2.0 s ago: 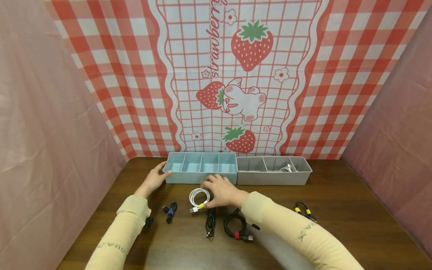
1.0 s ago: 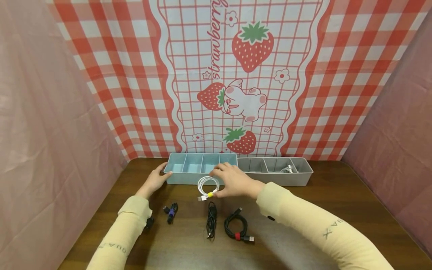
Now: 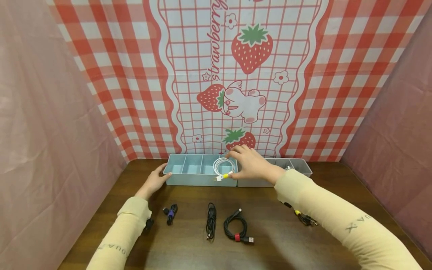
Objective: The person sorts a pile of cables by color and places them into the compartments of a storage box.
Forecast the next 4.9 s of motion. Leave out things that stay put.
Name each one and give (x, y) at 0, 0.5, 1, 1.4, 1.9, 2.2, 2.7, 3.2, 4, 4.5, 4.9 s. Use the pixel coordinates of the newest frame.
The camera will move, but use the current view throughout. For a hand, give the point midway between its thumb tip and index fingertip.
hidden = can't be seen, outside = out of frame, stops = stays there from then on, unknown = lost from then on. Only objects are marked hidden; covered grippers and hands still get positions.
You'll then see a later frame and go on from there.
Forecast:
coiled white cable with yellow tie: (223, 168) (230, 158) (238, 152) (245, 152) (251, 153) (253, 156) (257, 159) (261, 163) stops
right hand: (231, 167) (237, 158) (246, 152) (252, 152) (258, 153) (260, 155) (263, 160) (267, 162) stops

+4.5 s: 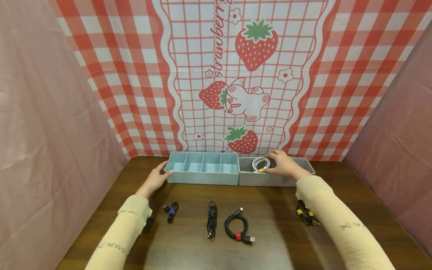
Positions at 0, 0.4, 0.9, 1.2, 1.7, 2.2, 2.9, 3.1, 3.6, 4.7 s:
right hand: (267, 163) (267, 163) (267, 163) (265, 164) (265, 164) (268, 163) (280, 158) (287, 157) (305, 160) (311, 166)

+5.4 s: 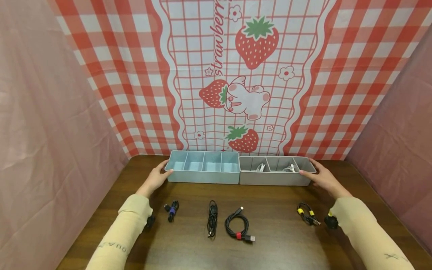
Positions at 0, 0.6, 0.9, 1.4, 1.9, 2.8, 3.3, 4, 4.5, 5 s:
left hand: (175, 164) (175, 164) (172, 165) (178, 176) (191, 189) (178, 211) (177, 213) (173, 210) (170, 211) (173, 204)

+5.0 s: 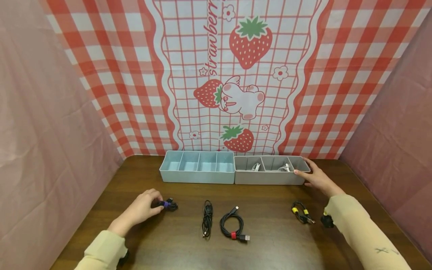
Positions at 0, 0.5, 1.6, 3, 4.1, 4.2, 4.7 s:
black cable with blue tie: (167, 205) (169, 201) (176, 184) (195, 160) (213, 154) (214, 154) (217, 159)
left hand: (167, 204) (170, 198) (179, 181) (198, 158) (216, 152) (217, 152) (221, 156)

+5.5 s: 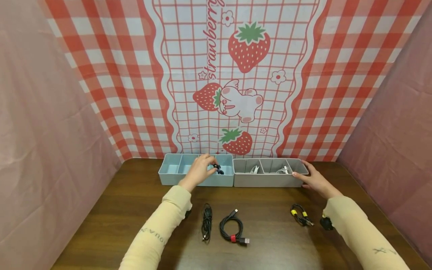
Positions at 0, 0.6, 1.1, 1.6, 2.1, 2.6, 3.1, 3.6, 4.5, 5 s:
left hand: (222, 167) (223, 168) (224, 167) (225, 167) (225, 170) (226, 174) (224, 179) (221, 190) (215, 219) (213, 229)

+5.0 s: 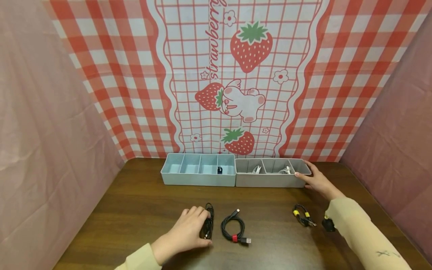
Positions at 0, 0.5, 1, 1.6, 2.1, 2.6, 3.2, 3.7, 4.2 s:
thin black bundled cable: (209, 221) (208, 217) (206, 214) (206, 213) (209, 210) (210, 209) (206, 207) (204, 201) (200, 191)
left hand: (215, 229) (208, 223) (201, 219) (202, 216) (205, 212) (210, 209) (209, 205) (206, 197) (204, 189)

